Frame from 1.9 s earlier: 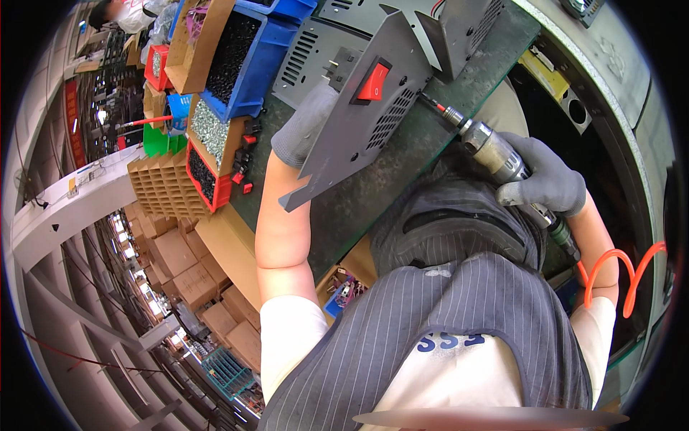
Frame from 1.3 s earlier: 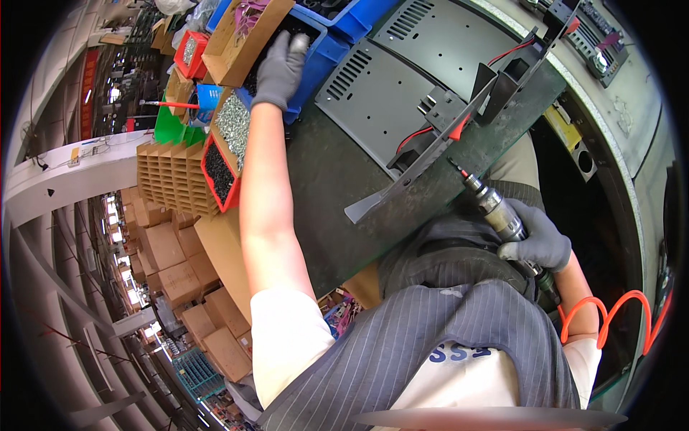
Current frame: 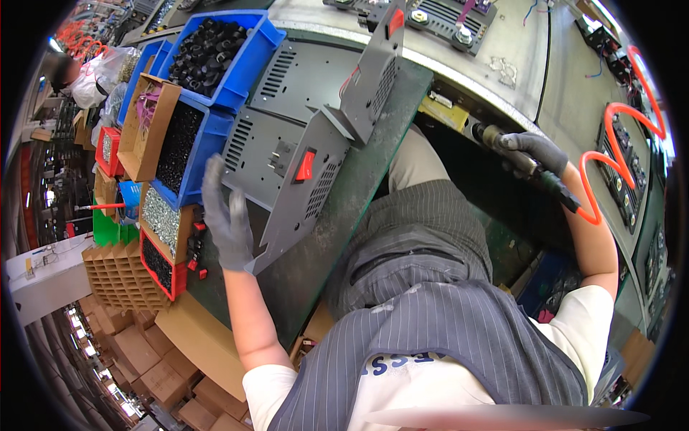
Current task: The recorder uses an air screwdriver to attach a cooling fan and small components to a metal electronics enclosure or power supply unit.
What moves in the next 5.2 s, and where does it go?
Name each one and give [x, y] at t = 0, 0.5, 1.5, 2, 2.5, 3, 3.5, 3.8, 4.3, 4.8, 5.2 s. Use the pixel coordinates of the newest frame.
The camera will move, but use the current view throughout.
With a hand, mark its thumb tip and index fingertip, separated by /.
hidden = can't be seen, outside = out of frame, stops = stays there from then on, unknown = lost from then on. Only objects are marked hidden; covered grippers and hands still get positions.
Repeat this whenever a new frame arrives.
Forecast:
air screwdriver: [517, 157] [461, 162] stops
gray metal enclosure with fan: [282, 178] [279, 171] [231, 339] [241, 305] [240, 307] [247, 298] [252, 297] [247, 299] [255, 298] stops
gray metal enclosure with fan: [334, 84] [334, 84] [251, 129] [291, 176] [291, 176] [291, 176] [291, 176] [291, 176] [291, 176] [312, 139] [312, 136]
black vented front panel with pink strip: [450, 16] [450, 16] [450, 16] [450, 16] [450, 9] [206, 151] [215, 205] [205, 209] [190, 210] stops
black vented front panel with pink strip: hidden outside outside outside outside outside outside outside outside outside [327, 21]
left hand: [243, 188]/[218, 162] [312, 225]/[282, 199] [227, 338]/[213, 326] [251, 324]/[233, 306] [254, 323]/[233, 304] [254, 321]/[234, 302] [255, 320]/[234, 303] [253, 320]/[224, 294] [289, 180]/[267, 135] [312, 175]/[288, 152] [315, 173]/[292, 155]
right hand: [509, 140]/[503, 151] [456, 145]/[445, 135] [239, 149]/[223, 129] outside [476, 27]/[479, 33] [248, 79]/[222, 28] [238, 212]/[229, 198] [220, 207]/[207, 187] outside [388, 1]/[398, 5] [360, 8]/outside

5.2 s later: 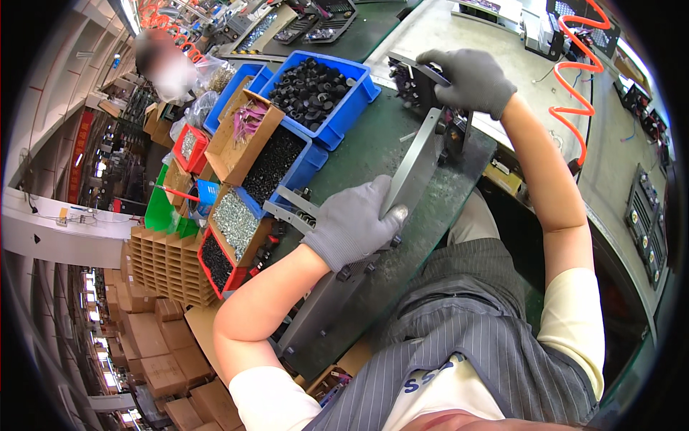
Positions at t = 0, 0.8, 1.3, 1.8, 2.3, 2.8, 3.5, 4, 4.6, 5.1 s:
air screwdriver: [556, 177] [556, 177] [556, 177] [556, 177] [561, 180] [556, 195] [532, 226] [482, 252] [515, 257] [520, 255]
gray metal enclosure with fan: [405, 181] [412, 186] [399, 196] stops
black vented front panel with pink strip: [425, 92] [401, 108] [414, 109] [403, 107] stops
small black screws: hidden hidden hidden hidden [218, 257] [208, 257] [204, 265] [390, 294] [442, 214] [447, 213]
left hand: [404, 210]/[385, 193] [408, 213]/[385, 201] [323, 183]/[311, 150] [212, 258]/[206, 254] [221, 258]/[219, 255] [202, 252]/[204, 247] [191, 263]/[200, 243] [394, 284]/[402, 276] [432, 199]/[449, 203] [447, 198]/[454, 205]
right hand: [448, 84]/[428, 55] [434, 108]/[402, 84] [476, 100]/[455, 85] [517, 205]/[507, 205] [577, 161]/[570, 162] [553, 195]/[539, 183] [566, 250]/[546, 211] [498, 260]/[472, 254] [529, 295]/[497, 255] [530, 293]/[500, 251]

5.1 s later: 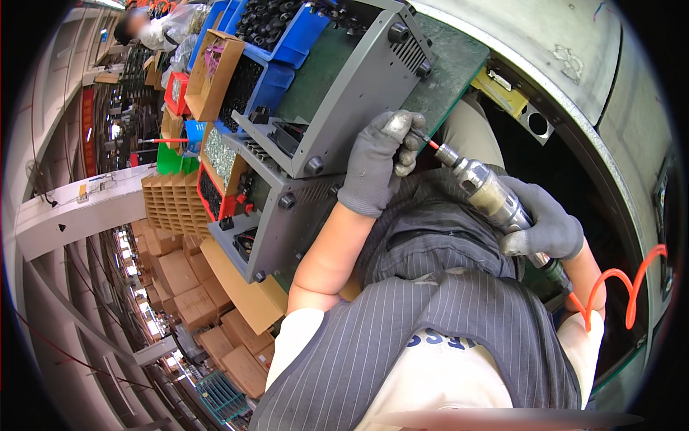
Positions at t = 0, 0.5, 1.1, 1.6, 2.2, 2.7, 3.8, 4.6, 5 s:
air screwdriver: [495, 200] [505, 174] [508, 116] [506, 106] [501, 168] [502, 174] [502, 196] [527, 107] [522, 94]
gray metal enclosure with fan: [347, 106] [347, 106] [357, 110] [358, 114] [348, 107] [348, 107] [348, 107] [367, 96] [361, 93]
small black screws: [409, 131] hidden hidden hidden [394, 183] [412, 145] [414, 118] hidden hidden
left hand: [406, 113]/[421, 121] [382, 143]/[409, 157] [388, 82]/[370, 71] [386, 87]/[378, 73] [394, 172]/[414, 165] [403, 137]/[417, 127] [399, 104]/[426, 102] [363, 41]/[359, 38] [374, 42]/[367, 49]
right hand: [508, 253]/[483, 185] [513, 225]/[495, 163] [516, 149]/[497, 102] [514, 142]/[499, 86] [501, 200]/[491, 161] [500, 216]/[489, 168] [509, 249]/[488, 180] [531, 147]/[510, 92] [528, 129]/[505, 77]

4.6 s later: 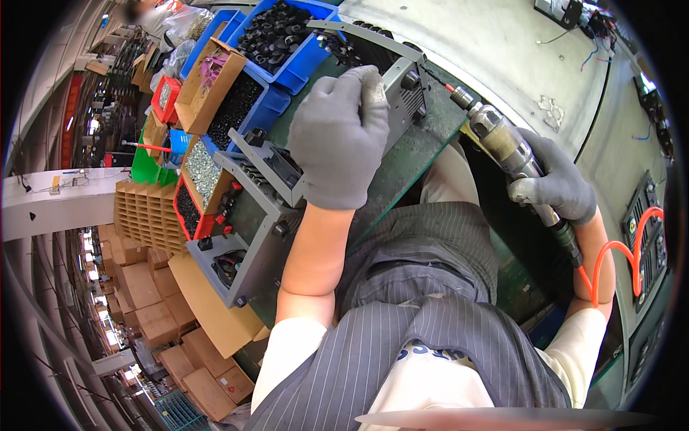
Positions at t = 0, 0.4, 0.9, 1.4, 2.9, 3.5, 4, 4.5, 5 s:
air screwdriver: [510, 153] [504, 141] [505, 152] [494, 223] [489, 190] [484, 157] [480, 153] [476, 202] [471, 204]
gray metal enclosure with fan: [371, 135] [362, 130] [350, 139] [350, 139] [350, 139] [364, 137] [360, 133] [390, 105] [382, 102]
black vented front panel with pink strip: [366, 48] [366, 48] [366, 48] [366, 48] [366, 48] [366, 48] [366, 48] [403, 32] [404, 37]
small black screws: hidden hidden hidden [409, 176] hidden hidden hidden hidden [367, 256]
left hand: [383, 84]/[377, 80] [389, 85]/[379, 90] [436, 167]/[447, 153] [400, 164]/[416, 161] [406, 214]/[392, 196] [361, 157]/[352, 149] [364, 150]/[348, 142] [397, 90]/[368, 70] [367, 244]/[386, 242]
right hand: [516, 192]/[499, 141] [515, 178]/[497, 129] [510, 202]/[503, 139] [497, 272]/[487, 207] [491, 225]/[483, 183] [489, 183]/[480, 147] [488, 184]/[482, 144] [473, 232]/[471, 195] [468, 233]/[465, 200]

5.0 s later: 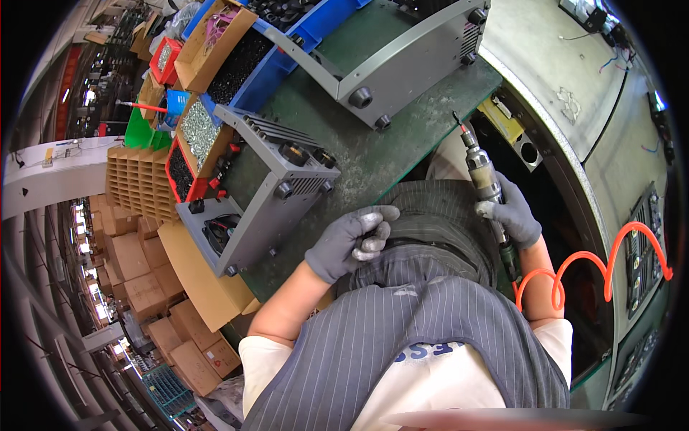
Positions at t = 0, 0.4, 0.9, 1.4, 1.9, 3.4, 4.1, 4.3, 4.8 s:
air screwdriver: [484, 183] [454, 227] [425, 242] [409, 257] [384, 238] [425, 240] [425, 244] [419, 248] [416, 243]
small black screws: [374, 227] [368, 187] [355, 187] [334, 206] hidden [349, 198] [343, 199] [344, 191] [346, 189]
left hand: [375, 214]/[395, 214] [358, 176]/[374, 169] [347, 170]/[370, 177] [325, 195]/[349, 196] [261, 225]/[247, 210] [340, 189]/[359, 181] [335, 190]/[350, 180] [331, 180]/[349, 175] [336, 178]/[356, 184]
right hand: [481, 212]/[477, 179] [458, 275]/[447, 223] [429, 290]/[419, 237] [420, 302]/[399, 252] [387, 290]/[381, 229] [428, 287]/[422, 233] [431, 293]/[418, 233] [427, 298]/[412, 234] [424, 292]/[408, 234]

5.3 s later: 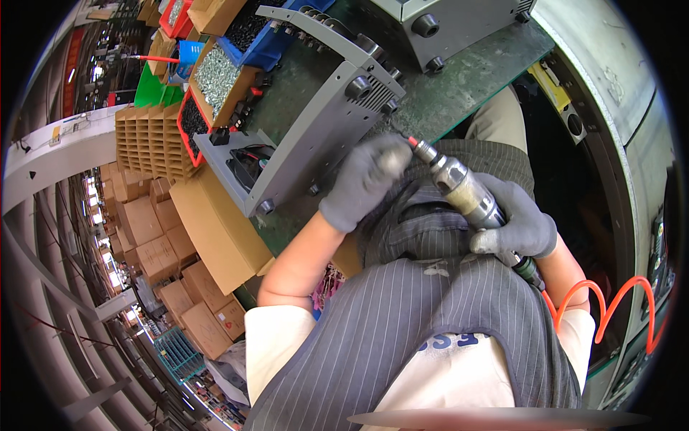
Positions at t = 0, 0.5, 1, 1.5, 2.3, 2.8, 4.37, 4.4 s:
air screwdriver: [469, 198] [468, 167] [464, 165] [482, 178] [473, 197] [472, 202] [467, 164] [467, 164]
gray metal enclosure with fan: [301, 145] [300, 157] [298, 161] [302, 141] [302, 141] [302, 141] [313, 157] [313, 158]
small black screws: hidden hidden hidden hidden [388, 130] [395, 143] hidden hidden
left hand: [408, 150]/[416, 154] [360, 124]/[347, 108] [346, 131]/[343, 115] [364, 161]/[387, 150] [378, 124]/[400, 127] [393, 129]/[405, 142] [377, 109]/[395, 95] [377, 107]/[393, 95]
right hand: [478, 251]/[458, 189] [473, 213]/[456, 157] [463, 208]/[457, 156] [480, 226]/[474, 163] [483, 252]/[467, 185] [482, 255]/[463, 192] [467, 195]/[461, 154] [466, 195]/[462, 152]

